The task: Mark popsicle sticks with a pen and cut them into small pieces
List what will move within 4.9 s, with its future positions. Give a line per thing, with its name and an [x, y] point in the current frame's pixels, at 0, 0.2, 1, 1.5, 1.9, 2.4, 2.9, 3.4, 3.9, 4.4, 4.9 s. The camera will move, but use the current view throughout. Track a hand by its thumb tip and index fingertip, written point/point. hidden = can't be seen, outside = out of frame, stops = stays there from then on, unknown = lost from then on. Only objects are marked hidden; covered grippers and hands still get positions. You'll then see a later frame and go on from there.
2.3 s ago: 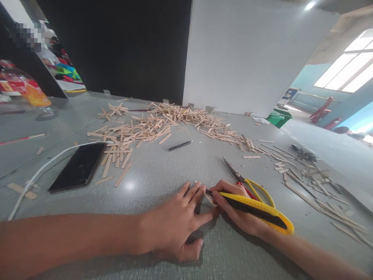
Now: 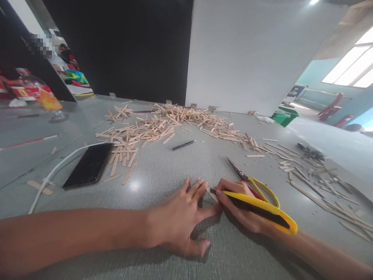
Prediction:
yellow utility knife: [256, 209] [257, 207] [263, 200] [256, 202] [255, 201] [257, 205] [259, 203] [270, 210] [251, 208] [252, 209] [223, 185]
wooden popsicle stick: [213, 195] [212, 195] [214, 196] [214, 197] [213, 196] [214, 195] [214, 196] [203, 203] [230, 183] [235, 194] [217, 180]
left hand: [212, 250]/[225, 204] [212, 249]/[224, 203] [209, 254]/[223, 206] [211, 255]/[225, 205] [211, 254]/[222, 208] [211, 254]/[223, 206] [212, 253]/[222, 208] [185, 208]/[192, 206] [222, 189]/[218, 198] [224, 202]/[227, 192] [209, 182]/[215, 183]
right hand: [216, 190]/[225, 204] [216, 190]/[225, 205] [221, 184]/[224, 198] [216, 187]/[220, 198] [215, 187]/[221, 198] [217, 189]/[225, 203] [218, 189]/[228, 202] [230, 183]/[225, 185] [227, 179]/[231, 171] [225, 183]/[227, 175] [233, 187]/[228, 163]

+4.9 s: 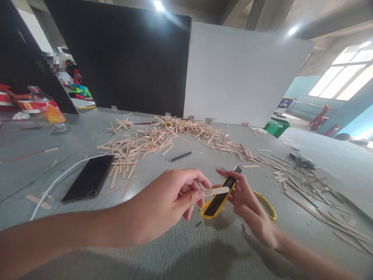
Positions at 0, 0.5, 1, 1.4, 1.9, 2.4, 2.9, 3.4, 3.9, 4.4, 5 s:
yellow utility knife: [220, 196] [230, 206] [217, 216] [217, 215] [218, 215] [220, 213] [210, 211] [207, 209] [208, 207] [209, 205] [223, 206]
wooden popsicle stick: [214, 191] [199, 206] [201, 210] [201, 211] [201, 211] [202, 209] [201, 209] [200, 208] [201, 206] [201, 205] [204, 199]
left hand: [206, 193]/[212, 194] [195, 209]/[186, 215] [196, 210]/[189, 221] [194, 210]/[190, 220] [194, 209]/[189, 220] [192, 210]/[189, 219] [191, 211]/[188, 220] [192, 212]/[189, 220] [195, 212]/[190, 220] [197, 212]/[190, 220] [204, 198]/[191, 210]
right hand: [230, 198]/[225, 175] [230, 208]/[228, 211] [235, 221]/[224, 222] [233, 220]/[223, 222] [236, 220]/[225, 223] [230, 214]/[225, 219] [230, 211]/[225, 218] [230, 213]/[225, 223] [229, 208]/[226, 216] [226, 206]/[224, 214] [228, 212]/[224, 206]

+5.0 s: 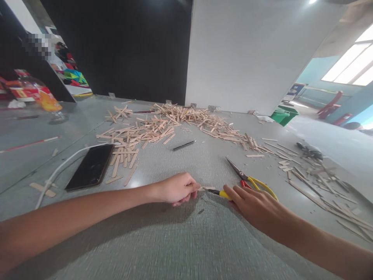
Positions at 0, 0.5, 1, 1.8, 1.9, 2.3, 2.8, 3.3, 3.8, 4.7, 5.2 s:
yellow utility knife: [225, 195] [221, 196] [219, 194] [219, 189] [220, 188] [232, 180] [233, 207] [240, 210] [229, 212] [225, 212] [228, 205]
wooden popsicle stick: [206, 188] [205, 197] [205, 196] [207, 194] [207, 193] [205, 184] [203, 170] [210, 171] [211, 172] [206, 170] [202, 172]
left hand: [207, 187]/[193, 199] [205, 196]/[190, 205] [205, 195]/[190, 205] [208, 194]/[191, 203] [208, 194]/[191, 203] [201, 173]/[198, 183] [220, 186]/[215, 198] [208, 185]/[198, 203] [204, 180]/[199, 196] [203, 182]/[200, 196] [207, 183]/[209, 172]
right hand: [230, 201]/[226, 195] [232, 198]/[231, 201] [231, 195]/[230, 197] [223, 191]/[227, 191] [222, 191]/[227, 191] [236, 183]/[234, 177] [227, 206]/[230, 232] [232, 198]/[226, 216] [216, 204]/[218, 223] [214, 197]/[223, 218] [217, 202]/[224, 219]

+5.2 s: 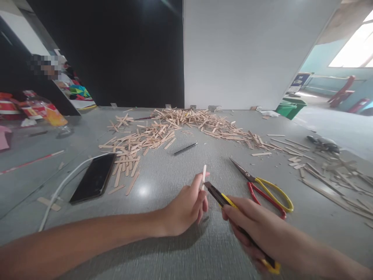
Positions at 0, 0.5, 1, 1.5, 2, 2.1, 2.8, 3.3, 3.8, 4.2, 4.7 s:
yellow utility knife: [234, 213] [226, 210] [242, 206] [228, 211] [237, 210] [228, 210] [242, 211] [254, 195] [239, 196] stops
wooden popsicle stick: [203, 177] [201, 177] [207, 184] [203, 181] [207, 185] [204, 182] [207, 186] [196, 180] [202, 183] [203, 187] hidden
left hand: [210, 189]/[212, 176] [211, 192]/[209, 172] [216, 204]/[211, 173] [213, 201]/[209, 171] [214, 204]/[212, 174] [212, 202]/[210, 171] [213, 206]/[211, 174] [201, 185]/[189, 155] [206, 194]/[194, 156] [208, 201]/[200, 162] [196, 184]/[199, 189]
right hand: [222, 209]/[230, 228] [219, 205]/[230, 225] [225, 213]/[239, 228] [219, 209]/[228, 228] [225, 220]/[242, 235] [218, 213]/[230, 232] [228, 216]/[243, 233] [236, 183]/[245, 198] [228, 191]/[234, 204] [226, 189]/[233, 201] [225, 188]/[230, 202]

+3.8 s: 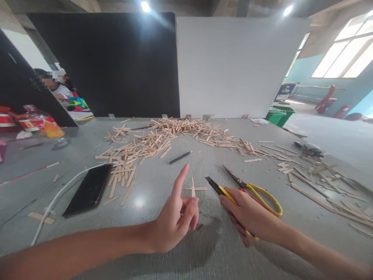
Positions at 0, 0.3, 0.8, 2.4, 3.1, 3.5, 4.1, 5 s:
yellow utility knife: [230, 202] [228, 203] [225, 206] [202, 210] stops
wooden popsicle stick: hidden hidden hidden hidden hidden [221, 136] [207, 141] [177, 174]
left hand: [197, 200]/[186, 165] [199, 207]/[191, 171] [190, 192]/[193, 196] [198, 219]/[199, 225] [199, 222]/[197, 225] [197, 223]/[195, 226] [200, 222]/[198, 227] [197, 231]/[207, 222]
right hand: [220, 198]/[226, 210] [218, 196]/[225, 207] [217, 194]/[223, 208] [238, 119]/[238, 123] [222, 141]/[223, 138] [219, 136]/[222, 137] [211, 138]/[203, 147] [183, 175]/[178, 175]

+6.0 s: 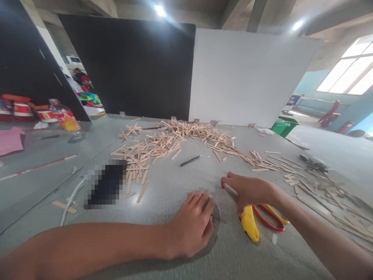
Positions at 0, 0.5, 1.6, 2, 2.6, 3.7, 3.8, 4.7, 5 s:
wooden popsicle stick: [194, 194] [189, 193] [199, 193] [203, 193] [205, 195] [211, 201] [212, 201] [204, 202] [203, 201]
black pen: [191, 160] [191, 160] [217, 182] [220, 182] [224, 186] [219, 186] [219, 185] [233, 199] [233, 198]
left hand: [209, 219]/[216, 206] [209, 222]/[220, 199] [206, 205]/[200, 174] [221, 235]/[237, 224] [212, 222]/[209, 203] [215, 225]/[212, 210] [216, 226]/[213, 209] [217, 231]/[214, 215] [218, 230]/[213, 217]
right hand: [242, 215]/[223, 190] [232, 171]/[223, 165] [236, 190]/[227, 185] [237, 189]/[228, 183] [234, 190]/[226, 185] [234, 190]/[222, 184] [233, 189]/[223, 185] [209, 201]/[215, 206] [207, 197]/[217, 205]

